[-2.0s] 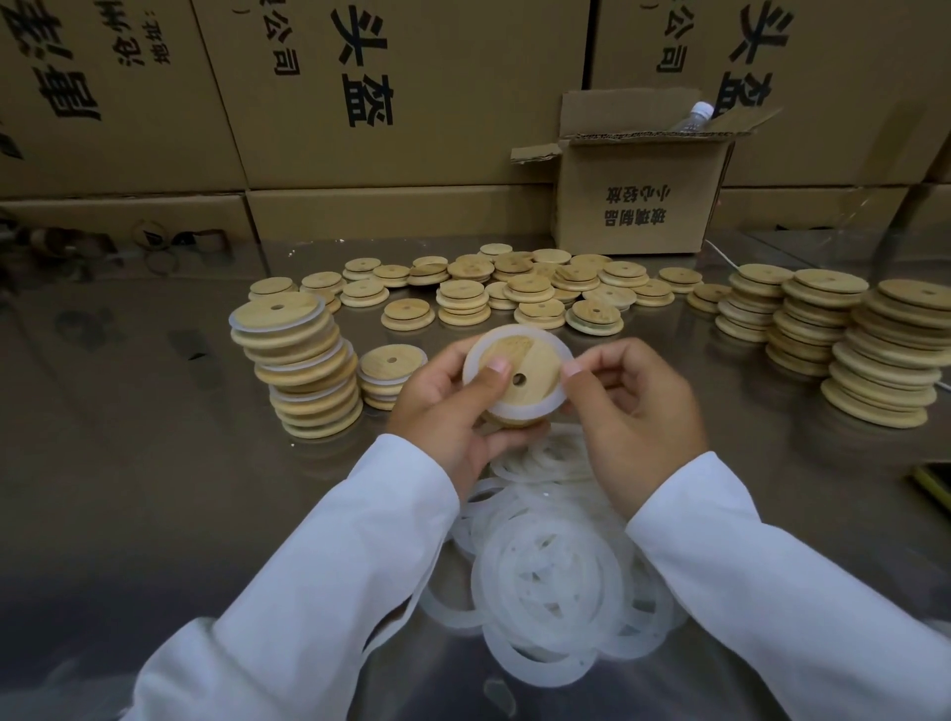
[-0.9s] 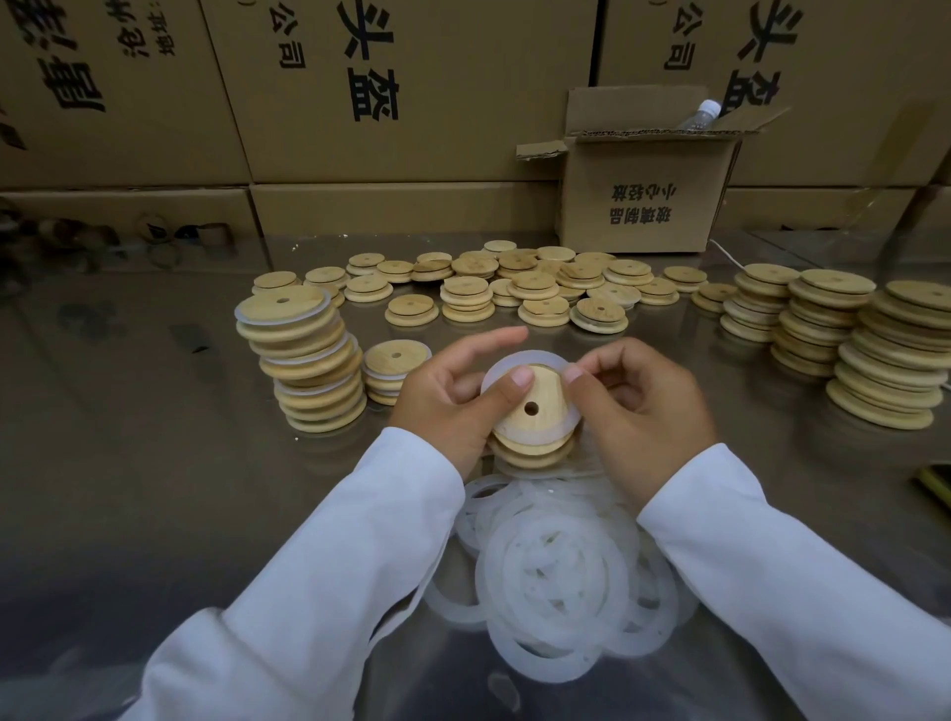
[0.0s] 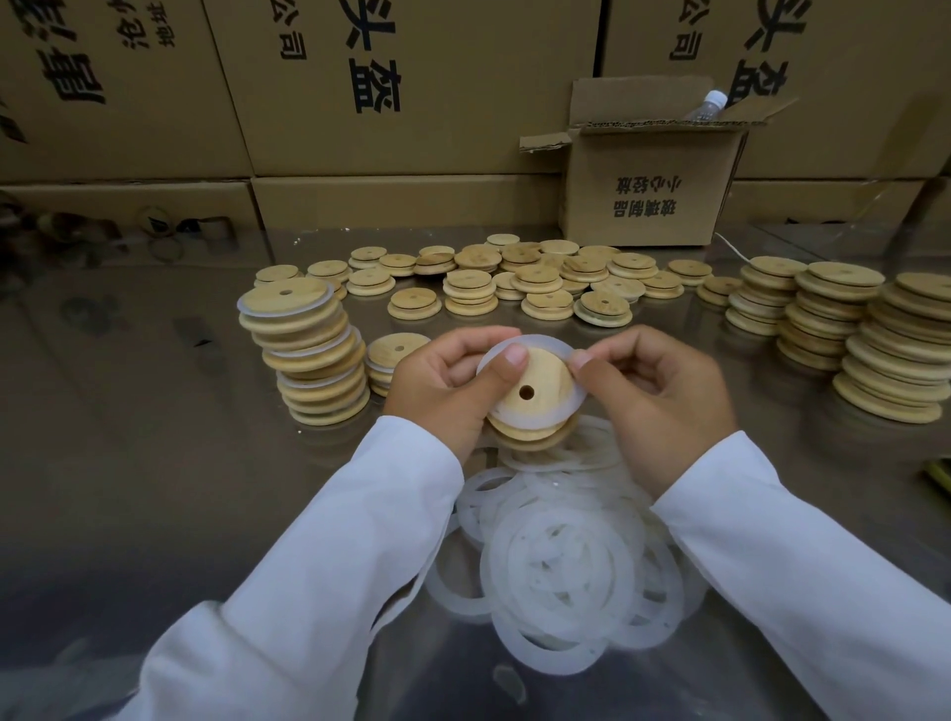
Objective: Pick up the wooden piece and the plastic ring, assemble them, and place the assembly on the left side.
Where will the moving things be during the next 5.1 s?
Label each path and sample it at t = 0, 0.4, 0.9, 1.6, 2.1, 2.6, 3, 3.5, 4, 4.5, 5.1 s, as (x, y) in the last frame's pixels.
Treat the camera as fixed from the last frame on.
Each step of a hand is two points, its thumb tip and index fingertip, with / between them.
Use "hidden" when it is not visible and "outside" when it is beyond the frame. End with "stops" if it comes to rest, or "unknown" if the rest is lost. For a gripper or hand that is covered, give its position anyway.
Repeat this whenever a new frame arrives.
round wooden lid with hole: (530, 389) (525, 384) (517, 365) (524, 384) (532, 385) (524, 364) (533, 369) (528, 401) (524, 382) (526, 389) (514, 371)
translucent white plastic ring: (530, 382) (526, 377) (517, 364) (524, 382) (532, 382) (527, 362) (533, 369) (532, 401) (531, 382) (531, 389) (520, 371)
left hand: (538, 350)/(534, 335) (529, 346)/(527, 321) (519, 333)/(515, 296) (533, 370)/(531, 342) (531, 366)/(541, 351) (508, 341)/(526, 327) (524, 349)/(522, 342) (534, 369)/(544, 355) (525, 352)/(537, 334) (523, 356)/(526, 346) (497, 334)/(506, 325)
right hand: (565, 354)/(572, 365) (564, 350)/(562, 364) (559, 353)/(558, 362) (551, 373)/(569, 383) (562, 353)/(574, 365) (562, 342)/(572, 361) (570, 348)/(581, 356) (558, 360)/(566, 373) (561, 348)/(566, 359) (565, 362)/(569, 379) (569, 354)/(575, 367)

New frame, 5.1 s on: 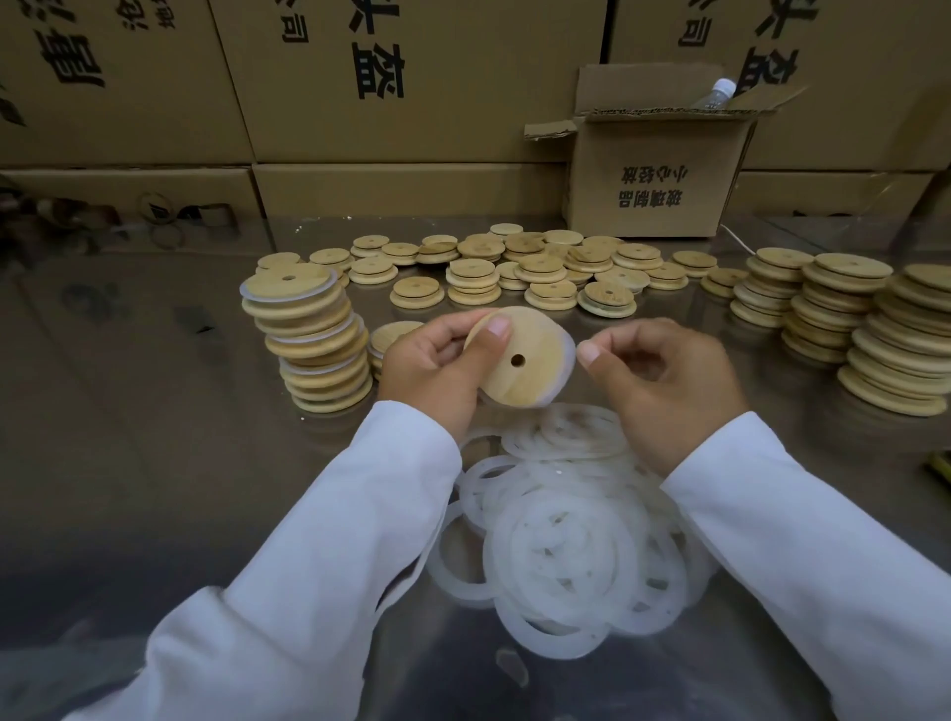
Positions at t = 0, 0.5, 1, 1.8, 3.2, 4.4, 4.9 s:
round wooden lid with hole: (519, 358) (521, 356) (526, 367) (532, 372) (403, 322) stops
translucent white plastic ring: (525, 358) (524, 356) (530, 367) (532, 374) (404, 325) stops
round wooden lid with hole: (606, 297) (606, 297) (606, 297) (606, 297) (604, 297) (511, 359) (499, 356)
left hand: (502, 321)/(511, 313) (511, 325)/(509, 313) (524, 344)/(529, 333) (522, 346)/(532, 343) (436, 335)/(448, 325) (495, 343)/(508, 335) (485, 337)/(497, 327)
right hand: (573, 342)/(579, 355) (549, 348)/(560, 354) (566, 349)/(574, 359) (576, 337)/(579, 329) (582, 288)/(616, 280) (580, 402)/(593, 416) (599, 387)/(611, 401)

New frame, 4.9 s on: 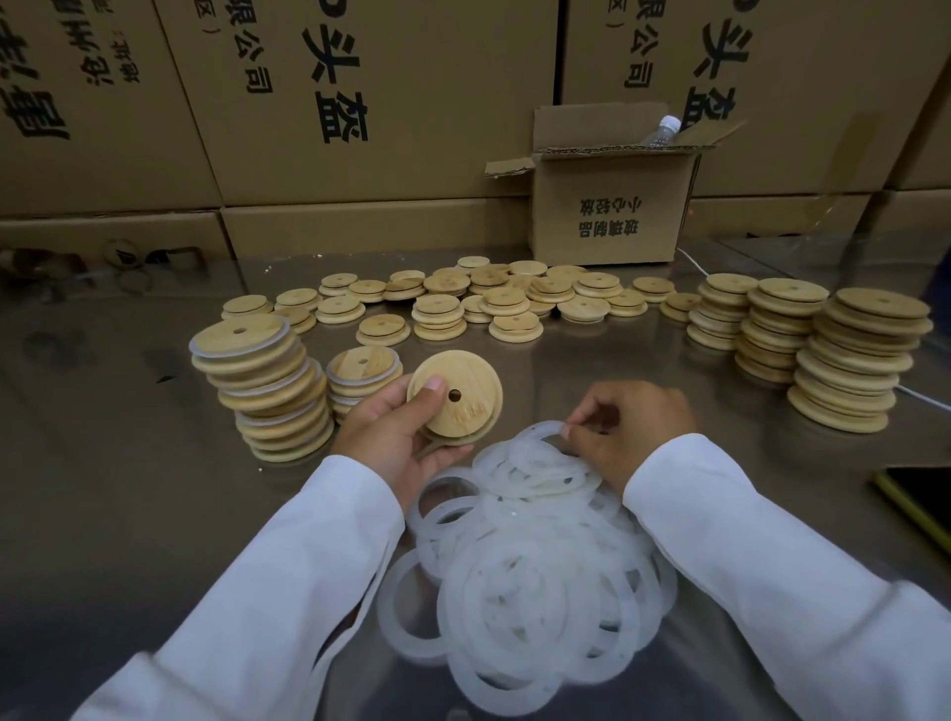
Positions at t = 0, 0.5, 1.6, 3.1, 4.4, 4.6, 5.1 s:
round wooden lid with hole: (455, 397) (449, 395) (513, 443) (503, 407) (494, 408) stops
translucent white plastic ring: (541, 449) (529, 401) (517, 435) (505, 407) (494, 403) stops
left hand: (440, 379)/(451, 369) (438, 382)/(448, 370) (508, 416)/(526, 404) (492, 391)/(514, 362) (485, 384)/(480, 341) (475, 388)/(476, 356) (473, 387)/(477, 371)
right hand: (559, 421)/(569, 434) (548, 379)/(551, 380) (519, 394)/(526, 397) (534, 372)/(532, 371) (529, 385)/(533, 398) (526, 389)/(529, 401) (527, 398)/(534, 398)

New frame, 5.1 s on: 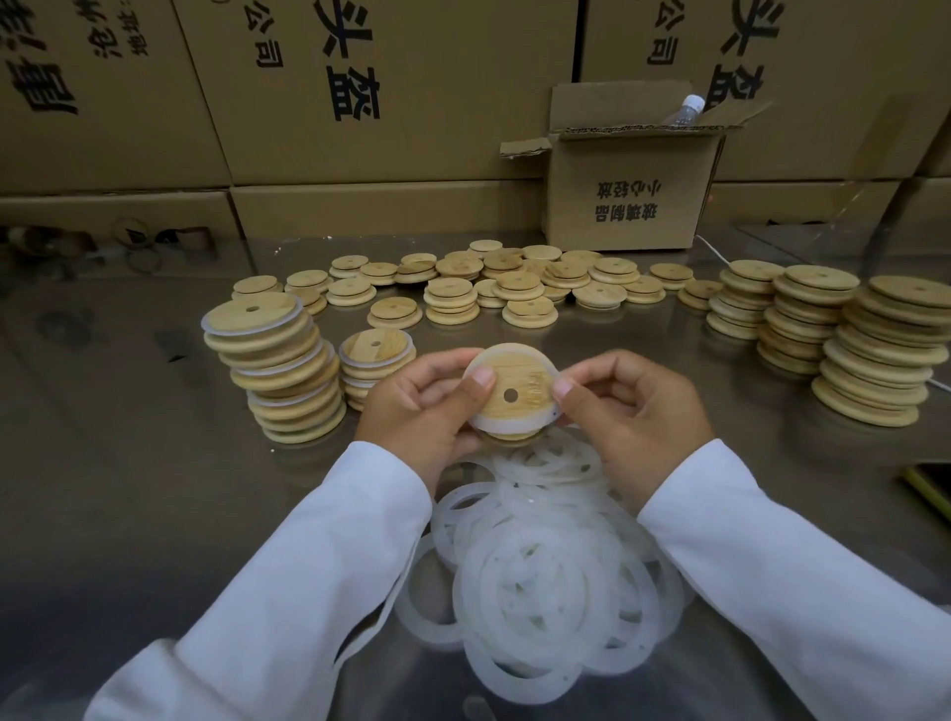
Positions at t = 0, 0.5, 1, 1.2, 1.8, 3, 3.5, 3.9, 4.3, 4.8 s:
round wooden lid with hole: (511, 392) (526, 401) (514, 413) (512, 403) (513, 399) (520, 391) (541, 419) (533, 421) (513, 409) (520, 401)
translucent white plastic ring: (511, 388) (528, 401) (521, 413) (519, 405) (515, 399) (523, 391) (541, 420) (534, 418) (520, 406) (521, 399)
left hand: (490, 371)/(495, 355) (522, 397)/(508, 363) (513, 385)/(518, 369) (504, 377)/(513, 359) (506, 374)/(505, 362) (496, 364)/(501, 356) (525, 381)/(517, 365) (519, 380)/(530, 363) (501, 367)/(513, 351) (499, 366)/(507, 348)
right hand: (545, 383)/(554, 383) (558, 376)/(568, 385) (544, 383)/(554, 396) (551, 374)/(561, 389) (532, 387)/(550, 374) (563, 356)/(565, 368) (550, 375)/(559, 383) (546, 373)/(556, 383) (546, 375)/(551, 380) (551, 372)/(552, 359)

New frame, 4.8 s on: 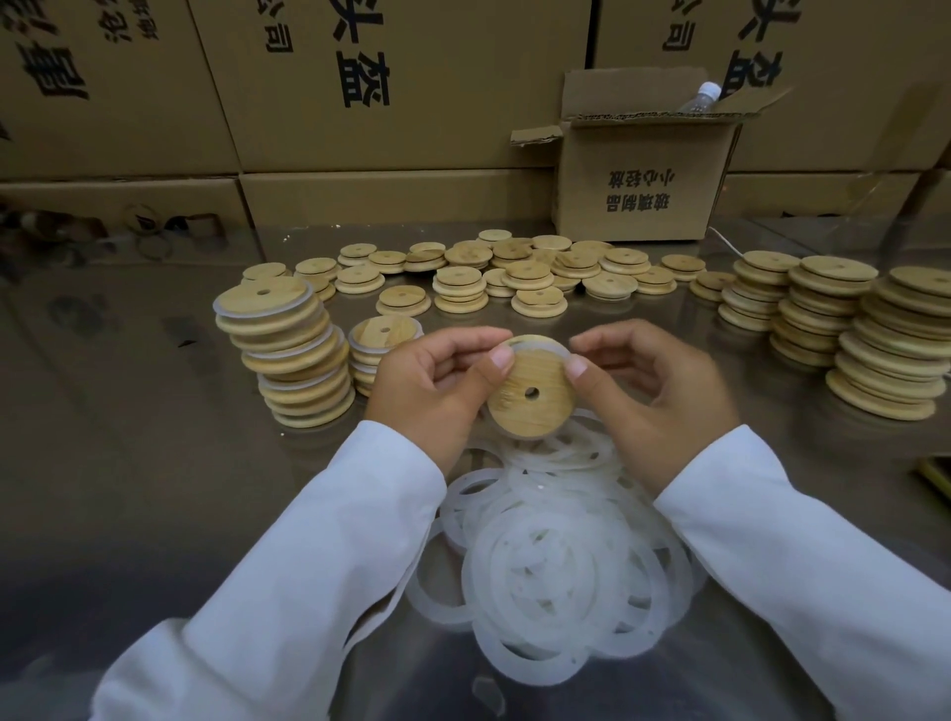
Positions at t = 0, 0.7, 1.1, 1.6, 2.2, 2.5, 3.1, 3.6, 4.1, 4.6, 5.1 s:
round wooden lid with hole: (530, 388) (525, 393) (525, 398) (520, 390) (510, 376) (516, 372) (514, 374) (448, 294) (386, 315) stops
translucent white plastic ring: (532, 385) (527, 388) (525, 395) (523, 390) (511, 378) (516, 372) (514, 374) (448, 295) (386, 318) stops
round wooden lid with hole: (539, 300) (539, 300) (539, 300) (539, 300) (539, 300) (539, 300) (539, 300) (537, 301) (535, 301) (533, 301) (514, 271)
left hand: (510, 352)/(519, 334) (511, 356)/(517, 341) (517, 359)/(527, 342) (498, 352)/(505, 341) (483, 348)/(491, 338) (493, 348)/(490, 337) (482, 348)/(491, 333) (418, 326)/(441, 327) (440, 356)/(454, 351) (460, 350)/(473, 342) (485, 322)/(490, 324)
right hand: (563, 359)/(564, 345) (557, 373)/(539, 342) (547, 395)/(552, 367) (585, 364)/(581, 347) (545, 370)/(551, 362) (553, 363)/(552, 356) (547, 366)/(545, 350) (474, 273)/(471, 277) (438, 300)/(448, 310) (517, 297)/(564, 280) (497, 283)/(538, 230)

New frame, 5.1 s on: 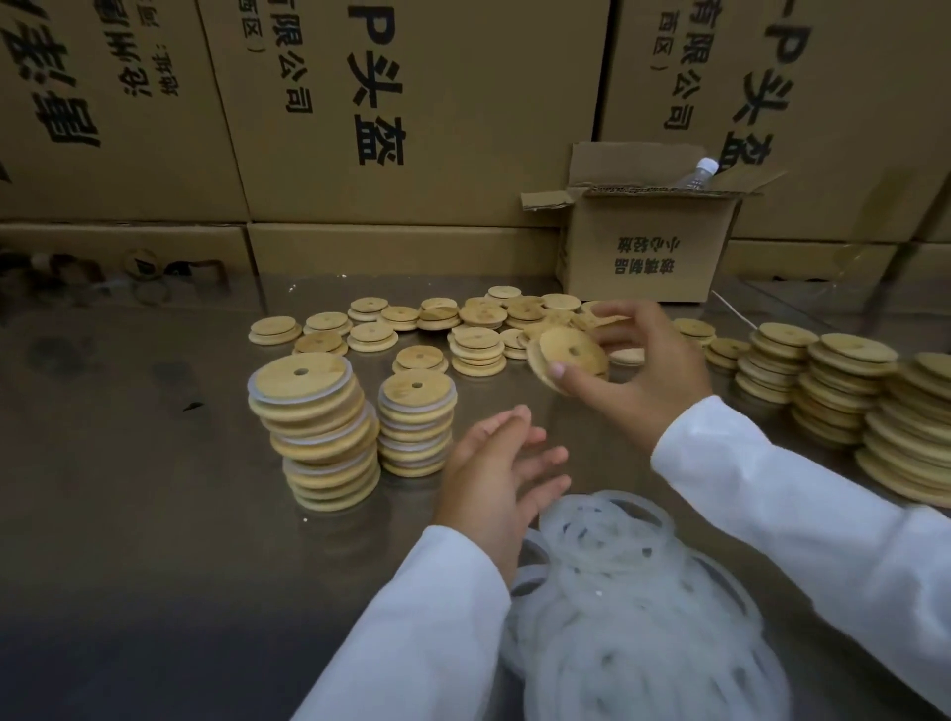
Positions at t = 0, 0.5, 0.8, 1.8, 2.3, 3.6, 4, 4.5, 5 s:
round wooden lid with hole: (568, 358) (571, 448) (523, 450) (530, 455) (585, 481) (577, 467) (578, 457) (589, 481) (578, 491)
translucent white plastic ring: hidden hidden (634, 516) (653, 457) (623, 498) (594, 474) (596, 465) (609, 489) (600, 500)
left hand: (531, 405)/(535, 406) (549, 430)/(551, 414) (501, 428)/(512, 421) (515, 439)/(525, 425) (578, 453)/(591, 453) (554, 443)/(576, 434) (551, 434)/(581, 428) (596, 461)/(594, 437) (596, 462)/(599, 429)
right hand: (545, 366)/(583, 311) (587, 511)/(632, 390) (642, 463)/(637, 474) (671, 414)/(672, 400) (624, 452)/(625, 442) (627, 443)/(631, 460) (628, 435)/(632, 447) (618, 446)/(641, 463) (620, 458)/(638, 480)

